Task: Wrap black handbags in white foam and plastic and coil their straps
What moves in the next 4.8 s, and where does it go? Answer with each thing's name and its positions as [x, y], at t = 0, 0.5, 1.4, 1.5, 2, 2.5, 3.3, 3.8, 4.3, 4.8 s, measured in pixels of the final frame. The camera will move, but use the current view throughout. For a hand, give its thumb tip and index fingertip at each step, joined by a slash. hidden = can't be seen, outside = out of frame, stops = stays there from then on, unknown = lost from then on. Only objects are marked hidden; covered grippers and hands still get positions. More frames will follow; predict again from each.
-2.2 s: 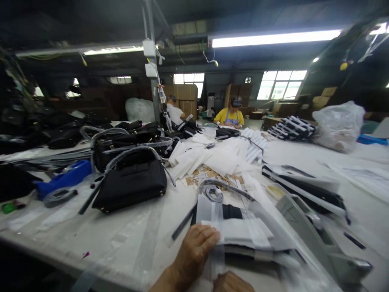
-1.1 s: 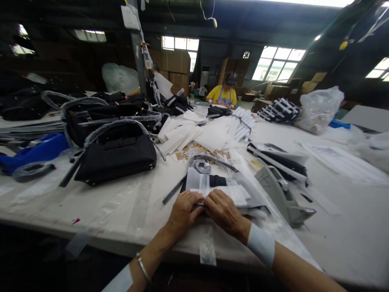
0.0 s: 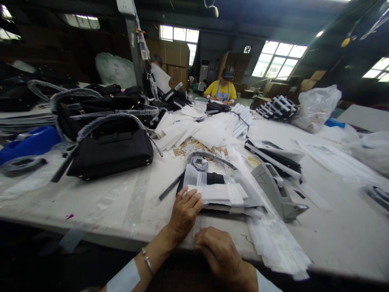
long strip of clear tape: [199, 229] [202, 196] stops
short piece of clear tape: hidden hidden hidden hidden hidden [295, 193] [308, 219] [201, 180] [193, 186] [195, 175]
left hand: [199, 202]/[204, 202] [200, 200]/[200, 198] [206, 208]/[208, 198] [206, 208]/[207, 197] [204, 208]/[206, 197] [194, 208]/[206, 198] [193, 205]/[206, 197] [196, 210]/[206, 198] stops
right hand: [200, 243]/[197, 250] [202, 190]/[204, 193] [203, 191]/[204, 193] [203, 190]/[204, 192] [243, 172]/[243, 176] [290, 191]/[288, 199] [304, 224]/[315, 235] [211, 201]/[214, 202] [200, 200]/[201, 195] [197, 188]/[197, 173]

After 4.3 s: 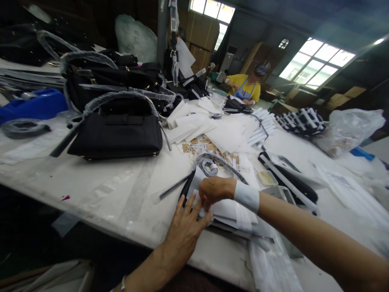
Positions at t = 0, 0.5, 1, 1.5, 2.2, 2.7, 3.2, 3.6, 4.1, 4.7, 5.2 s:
black handbag wrapped in white foam: [222, 206] [222, 206] [222, 206] [220, 204] [208, 220] [212, 214] stops
coiled strap in plastic: [208, 167] [208, 167] [208, 167] [208, 167] [208, 167] [207, 174] [224, 177] [228, 176] stops
brown hang tag with string: hidden hidden hidden hidden hidden hidden hidden hidden [186, 150] [199, 169] [208, 186]
short piece of clear tape: [202, 200] [205, 185] [204, 202] stops
left hand: [201, 223]/[213, 212] [198, 222]/[212, 212] [220, 223]/[219, 195] [209, 201]/[203, 178] [201, 211]/[197, 187] [188, 193]/[191, 175] [191, 191]/[194, 181] [197, 184]/[193, 187] [187, 152]/[185, 151] [204, 154]/[195, 159] [201, 164]/[198, 161]
right hand: [205, 213]/[206, 206] [203, 196]/[205, 179] [227, 199]/[226, 176] [227, 221]/[229, 198] [219, 240]/[222, 210] [208, 187]/[205, 175] [219, 187]/[215, 188] [197, 193]/[198, 199] [197, 193]/[198, 199] [208, 168]/[205, 163] [208, 176]/[205, 180]

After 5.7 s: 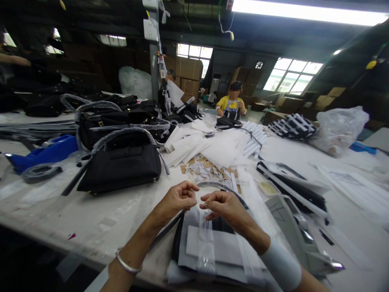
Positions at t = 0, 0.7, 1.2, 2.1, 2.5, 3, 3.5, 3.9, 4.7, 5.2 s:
coiled strap in plastic: [225, 193] [225, 193] [225, 193] [225, 193] [225, 193] [225, 193] [225, 193] [225, 193] [225, 193] [227, 203]
brown hang tag with string: [205, 213] [215, 212] [202, 208] [209, 203] [198, 202] [193, 191] [188, 192] [186, 193] [174, 189] [184, 196]
left hand: [198, 201]/[197, 191] [197, 190]/[196, 186] [189, 195]/[190, 194] [187, 186]/[186, 190] [190, 186]/[190, 187] [190, 189]/[190, 186] [190, 196]/[193, 187] [185, 192]/[186, 186] [167, 187]/[168, 179] [195, 186]/[201, 180]
right hand: [203, 205]/[207, 208] [208, 197]/[211, 203] [197, 206]/[200, 207] [199, 202]/[195, 195] [206, 202]/[206, 204] [192, 185]/[191, 189] [186, 188]/[191, 185] [194, 190]/[190, 189] [217, 183]/[212, 181] [229, 200]/[226, 196]

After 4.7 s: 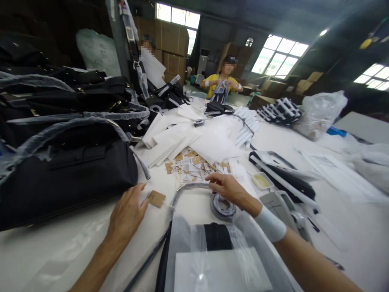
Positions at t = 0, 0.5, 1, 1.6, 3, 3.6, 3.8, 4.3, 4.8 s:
coiled strap in plastic: [223, 206] [223, 211] [214, 219] [212, 216] [210, 214] stops
brown hang tag with string: [156, 199] [170, 206] stops
left hand: [146, 198]/[147, 187] [184, 190]/[190, 181] [194, 204]/[204, 198] [202, 202]/[206, 198] [201, 201]/[203, 196] [200, 199]/[203, 194] [199, 197]/[202, 193] [201, 200]/[203, 196] [201, 200]/[203, 197]
right hand: [210, 186]/[204, 183] [224, 203]/[219, 197] [210, 206]/[207, 193] [208, 203]/[207, 198] [229, 182]/[227, 181] [229, 180]/[231, 178] [227, 178]/[230, 177] [224, 179]/[227, 176] [224, 177]/[225, 177]

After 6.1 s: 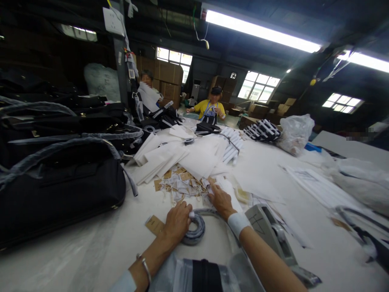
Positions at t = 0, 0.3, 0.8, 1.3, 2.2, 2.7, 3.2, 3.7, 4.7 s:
white paper strip with brown backing: [207, 186] [206, 185] [205, 185] [205, 184] [210, 181] [212, 205] [203, 236] [195, 230] [187, 212]
left hand: [187, 219]/[191, 215] [188, 219]/[191, 215] [188, 219]/[190, 215] [188, 219]/[190, 215] [189, 219]/[190, 215] [187, 215]/[189, 209] [184, 213]/[186, 208] [185, 215]/[189, 212] [191, 202]/[190, 201]
right hand: [211, 194]/[210, 181] [208, 189]/[210, 185] [207, 187]/[207, 184] [206, 187]/[206, 187] [216, 180]/[219, 182] [208, 205]/[215, 202] [197, 244]/[194, 242] [194, 226]/[188, 231] [195, 222]/[187, 214]

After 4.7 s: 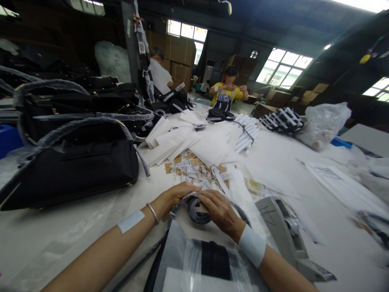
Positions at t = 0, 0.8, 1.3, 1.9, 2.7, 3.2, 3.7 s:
coiled strap in plastic: [200, 210] [200, 215] [200, 217] [207, 219] [202, 219] [203, 212] [210, 216]
white paper strip with brown backing: [196, 195] [201, 194] [199, 197] [202, 201] [204, 205] [200, 206] [209, 207]
left hand: [200, 187]/[199, 185] [199, 193]/[197, 199] [200, 205]/[200, 194] [206, 204]/[206, 203] [206, 214]/[206, 200] [209, 215]/[203, 200] [207, 217]/[199, 205]
right hand: [204, 206]/[197, 198] [200, 201]/[203, 201] [200, 200]/[205, 203] [209, 210]/[199, 208] [212, 217]/[201, 219] [209, 207]/[201, 207] [219, 212]/[216, 197]

